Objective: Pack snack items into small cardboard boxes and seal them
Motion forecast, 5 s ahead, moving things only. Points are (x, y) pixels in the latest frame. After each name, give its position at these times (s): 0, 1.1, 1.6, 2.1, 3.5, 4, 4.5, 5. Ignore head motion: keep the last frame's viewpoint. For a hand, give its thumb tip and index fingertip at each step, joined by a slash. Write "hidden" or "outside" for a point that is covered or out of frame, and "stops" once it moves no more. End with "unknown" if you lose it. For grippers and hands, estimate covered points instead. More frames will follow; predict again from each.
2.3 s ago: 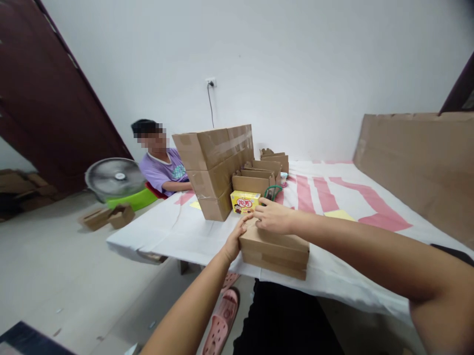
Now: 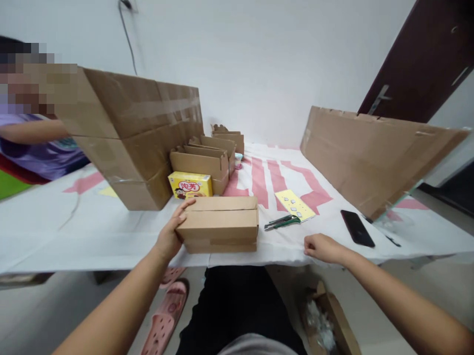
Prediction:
small brown cardboard box: (220, 224) (221, 232) (217, 248) (223, 253) (217, 190) stops
white and blue snack packet: hidden (221, 235) (221, 235) (219, 241) (237, 162) (221, 145) (221, 146) (252, 203)
right hand: (306, 251)/(308, 252) (258, 233)/(244, 226) (255, 242)/(263, 235) (249, 235)/(246, 231) (260, 148)/(255, 149) (246, 141)/(248, 137) unknown

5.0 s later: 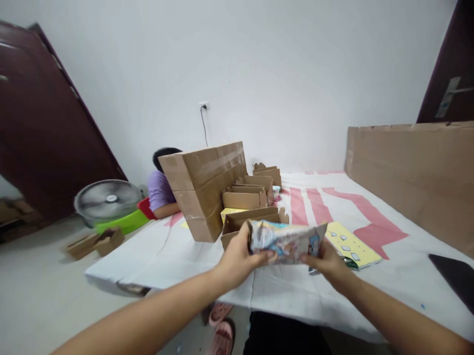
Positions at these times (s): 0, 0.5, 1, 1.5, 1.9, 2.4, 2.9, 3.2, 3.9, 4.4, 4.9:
small brown cardboard box: (250, 222) (250, 222) (235, 225) (239, 220) (237, 217) (241, 213) (240, 209) (240, 208) (240, 205) stops
white and blue snack packet: (286, 243) (244, 260) (237, 256) (241, 252) (243, 252) (244, 246) (245, 237) (245, 233) (246, 228) (247, 224) (246, 223)
left hand: (272, 253)/(262, 227) (234, 265)/(229, 251) (227, 257)/(220, 244) (231, 250)/(227, 239) (246, 262)/(246, 234) (247, 258)/(251, 229) (250, 246)/(252, 221) (249, 243)/(252, 219) (252, 234)/(254, 214) (252, 229)/(254, 212) (246, 232)/(249, 216)

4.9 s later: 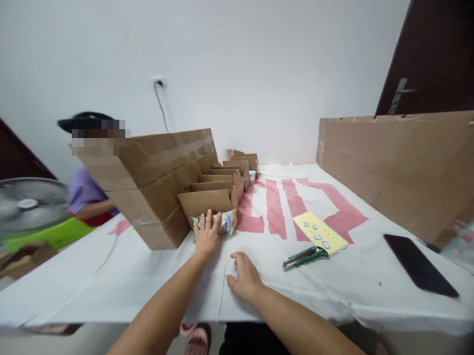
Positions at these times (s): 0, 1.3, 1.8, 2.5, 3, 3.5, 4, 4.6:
small brown cardboard box: hidden (98, 268) (95, 264) (188, 282) (191, 267) (200, 264) (201, 266) (198, 271)
left hand: (215, 234)/(219, 215) (130, 239)/(125, 234) (138, 252)/(134, 239) (199, 286)/(201, 255) (208, 247)/(206, 235) (221, 242)/(216, 231) stops
right hand: (229, 279)/(230, 258) (229, 279)/(227, 265) (230, 278)/(227, 267) (232, 272)/(228, 262) (242, 254)/(239, 250) (245, 251)/(243, 241) (245, 249)/(242, 242) (269, 251)/(257, 240)

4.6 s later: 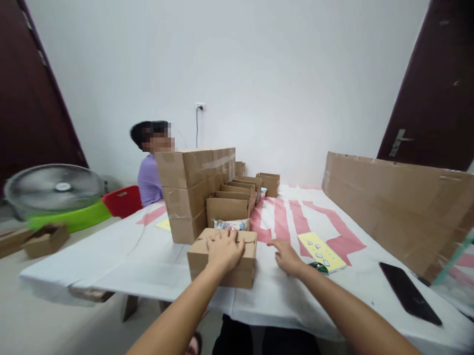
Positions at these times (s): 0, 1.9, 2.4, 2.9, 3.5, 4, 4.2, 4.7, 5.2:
small brown cardboard box: (224, 257) hidden (213, 260) (234, 261) (253, 258) (249, 258) (259, 267) (261, 273) (262, 270)
green utility knife: (318, 267) (263, 193) (263, 196) (277, 231) (297, 264) (294, 236) (274, 233) (246, 249) (292, 250)
right hand: (278, 255)/(269, 245) (262, 197)/(264, 196) (265, 198)/(267, 198) (284, 240)/(283, 236) (297, 271)/(296, 258) (301, 239)/(301, 235) (283, 236)/(282, 233) (258, 250)/(255, 247) (299, 252)/(297, 249)

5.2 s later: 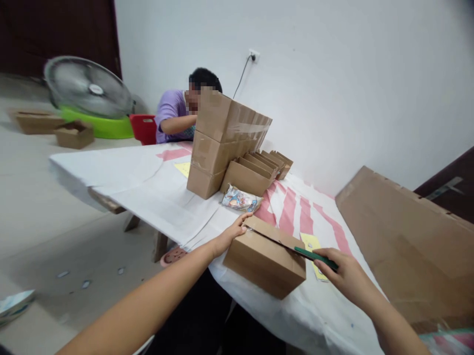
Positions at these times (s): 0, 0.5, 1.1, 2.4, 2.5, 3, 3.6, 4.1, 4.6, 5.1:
green utility knife: (314, 257) (320, 282) (311, 289) stops
right hand: (316, 260)/(311, 254) (321, 285)/(318, 279) (274, 233)/(265, 228) (248, 233)/(248, 233) (250, 232)/(249, 233) (308, 253)/(308, 257) (326, 328)/(329, 329) (294, 239)/(291, 239) (256, 225)/(253, 229) (271, 236)/(269, 233)

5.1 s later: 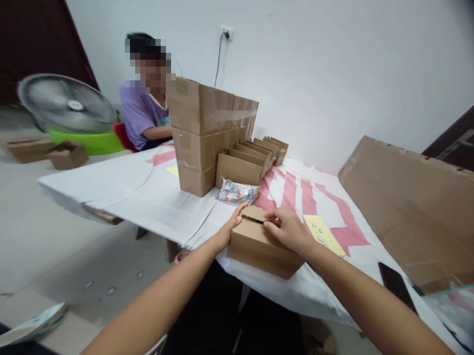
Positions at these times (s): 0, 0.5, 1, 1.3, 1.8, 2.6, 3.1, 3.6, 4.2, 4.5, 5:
small brown cardboard box: (265, 244) (266, 245) (267, 239) (266, 239) (274, 243) (283, 255) (282, 266) (283, 263) (282, 246) (280, 230) (287, 228)
red snack packet: hidden hidden hidden hidden hidden (282, 265) (282, 265) (272, 258) (275, 251) (285, 226) (297, 187)
left hand: (241, 216)/(248, 203) (241, 217)/(248, 204) (242, 216)/(248, 204) (243, 216)/(248, 203) (245, 235)/(244, 224) (244, 271)/(245, 263) (235, 283)/(235, 281) (239, 281)/(237, 280) (244, 263)/(243, 258) (246, 230)/(245, 231) (271, 189)/(266, 164)
right hand: (267, 223)/(265, 220) (256, 216)/(254, 219) (329, 258)/(327, 260) (336, 307)/(332, 306) (341, 295)/(340, 300) (312, 301)/(313, 276) (308, 273)/(302, 257) (299, 262)/(295, 269) (298, 253)/(296, 258) (306, 220)/(300, 221) (318, 180)/(320, 185)

